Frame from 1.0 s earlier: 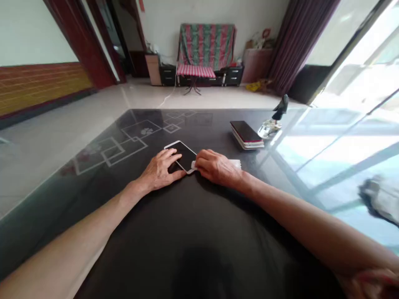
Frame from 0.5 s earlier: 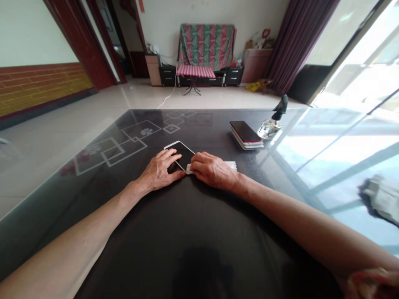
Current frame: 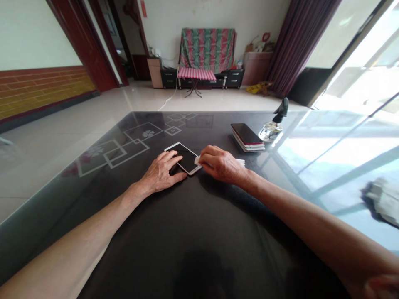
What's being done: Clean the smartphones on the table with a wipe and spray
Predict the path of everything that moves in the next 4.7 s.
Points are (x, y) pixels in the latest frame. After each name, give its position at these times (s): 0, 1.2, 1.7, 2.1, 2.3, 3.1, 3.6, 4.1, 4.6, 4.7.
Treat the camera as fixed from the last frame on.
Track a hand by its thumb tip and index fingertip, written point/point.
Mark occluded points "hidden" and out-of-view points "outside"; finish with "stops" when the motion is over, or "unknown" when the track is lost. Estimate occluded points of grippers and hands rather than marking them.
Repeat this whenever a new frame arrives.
white smartphone: (185, 158) (186, 159) (191, 156) (187, 154) (185, 158) (188, 167) (183, 165) stops
white wipe: (238, 164) (226, 172) (226, 171) (236, 166) (236, 166) (240, 168) (239, 170) stops
left hand: (186, 174)/(182, 157) (170, 158)/(184, 147) (177, 158)/(192, 148) (183, 168)/(177, 152) (188, 161)/(180, 149) (174, 173)/(193, 156) (189, 177)/(194, 158) (187, 174)/(194, 157) stops
right hand: (202, 163)/(199, 165) (190, 181)/(186, 181) (190, 179)/(187, 181) (201, 164)/(200, 166) (201, 163)/(200, 166) (205, 160)/(203, 162) (203, 164)/(201, 165) (201, 167)/(199, 169) (199, 165)/(199, 170) (200, 164)/(199, 168)

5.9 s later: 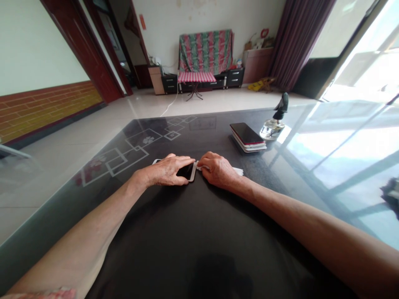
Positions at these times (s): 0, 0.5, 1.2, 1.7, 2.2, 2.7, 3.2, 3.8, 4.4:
white smartphone: (182, 171) (178, 162) (176, 162) (176, 161) (176, 161) stops
white wipe: (238, 172) (237, 173) (192, 152) (193, 151) (189, 151) (188, 152) (186, 153) (220, 188) (186, 154)
left hand: (187, 181)/(196, 162) (182, 173)/(189, 147) (182, 171)/(189, 143) (182, 171)/(190, 142) (182, 169)/(189, 139) (181, 167)/(189, 138) (183, 168)/(189, 139) stops
right hand: (204, 168)/(197, 167) (205, 160)/(197, 160) (200, 157)/(191, 155) (201, 156)/(192, 153) (198, 159)/(188, 155) (197, 161)/(185, 155) (196, 160)/(185, 156) (199, 153)/(190, 148) (195, 161)/(182, 155)

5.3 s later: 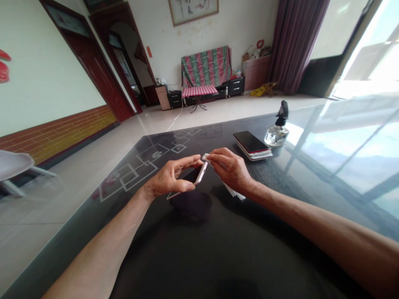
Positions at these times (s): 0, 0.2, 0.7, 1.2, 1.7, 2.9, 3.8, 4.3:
white smartphone: (189, 176) (185, 174) (184, 175) (184, 175) (194, 188) (190, 187) (197, 189) (198, 188)
white wipe: (233, 191) (236, 193) (240, 196) (238, 197) (243, 187) (237, 201) (231, 206) (237, 200)
left hand: (192, 188)/(201, 157) (189, 186)/(197, 154) (187, 186)/(196, 156) (188, 186)/(197, 156) (198, 201)/(210, 175) (171, 194)/(180, 167) (182, 176)/(190, 164) (182, 175)/(190, 164)
right hand: (212, 159)/(206, 157) (214, 160)/(205, 158) (214, 165)/(202, 163) (212, 170)/(198, 168) (221, 161)/(212, 160) (214, 178)/(205, 178) (208, 183)/(200, 182) (213, 180)/(209, 179)

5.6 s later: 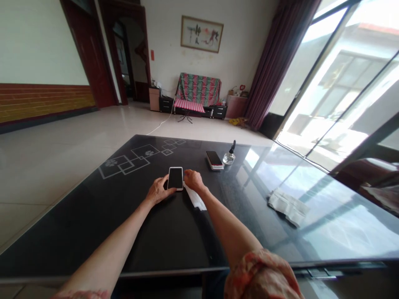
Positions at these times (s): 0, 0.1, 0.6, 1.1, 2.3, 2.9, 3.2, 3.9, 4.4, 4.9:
white smartphone: (176, 179) (176, 179) (174, 177) (174, 175) (215, 155) (216, 157) (215, 157) (215, 158) (209, 159) (208, 160)
stack of smartphones: (214, 160) (214, 160) (214, 160) (214, 160) (214, 160) (214, 160) (213, 165) (212, 167) (205, 170) (204, 170)
left hand: (174, 188)/(170, 176) (175, 190)/(171, 176) (173, 187)/(170, 176) (173, 185)/(169, 176) (210, 159)/(209, 157) (212, 160)/(212, 159) (212, 157)/(212, 158) (211, 159)/(211, 157) (204, 163)/(205, 162) (203, 163)/(203, 163)
right hand: (186, 177)/(183, 173) (182, 178)/(180, 173) (179, 177)/(177, 174) (177, 175)/(177, 169) (217, 161)/(217, 156) (215, 165)/(219, 158) (214, 165)/(220, 158) (215, 163)/(218, 160) (212, 164)/(211, 164) (208, 164)/(210, 165)

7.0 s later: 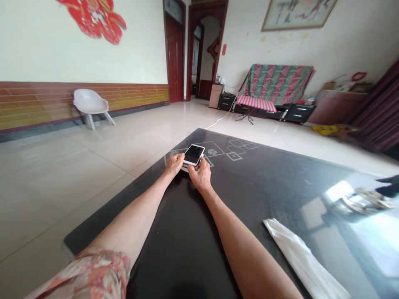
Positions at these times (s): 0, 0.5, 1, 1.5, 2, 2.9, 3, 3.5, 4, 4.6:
clear spray bottle with black trigger: (368, 199) (368, 199) (368, 199) (368, 199) (322, 193) (252, 184) (243, 187) (242, 190) (239, 187) (242, 188)
left hand: (182, 155)/(183, 163) (181, 153)/(183, 162) (171, 160)/(173, 158) (248, 180)/(249, 179) (241, 187)/(245, 187) (238, 204)/(243, 199) (231, 208)/(237, 201) (227, 212)/(232, 200) (227, 215)/(234, 202) (229, 214)/(236, 203)
right hand: (191, 166)/(196, 159) (186, 171)/(197, 157) (204, 179)/(207, 165) (380, 203)/outside unknown

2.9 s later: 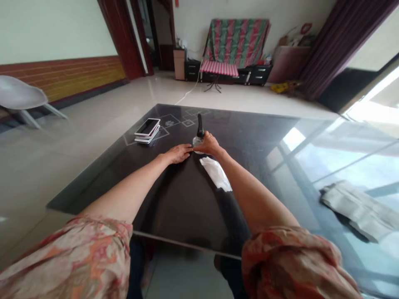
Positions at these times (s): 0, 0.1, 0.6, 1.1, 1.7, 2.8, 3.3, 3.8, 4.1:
clear spray bottle with black trigger: (199, 140) (192, 143) (189, 144) (187, 143) (189, 143) (188, 147) stops
left hand: (188, 155)/(194, 152) (183, 158)/(189, 154) (180, 162)/(185, 154) stops
right hand: (196, 147)/(201, 135) (189, 148)/(195, 136) (185, 154)/(193, 139) (181, 151)/(190, 137) (184, 155)/(192, 138) (194, 158)/(193, 145) stops

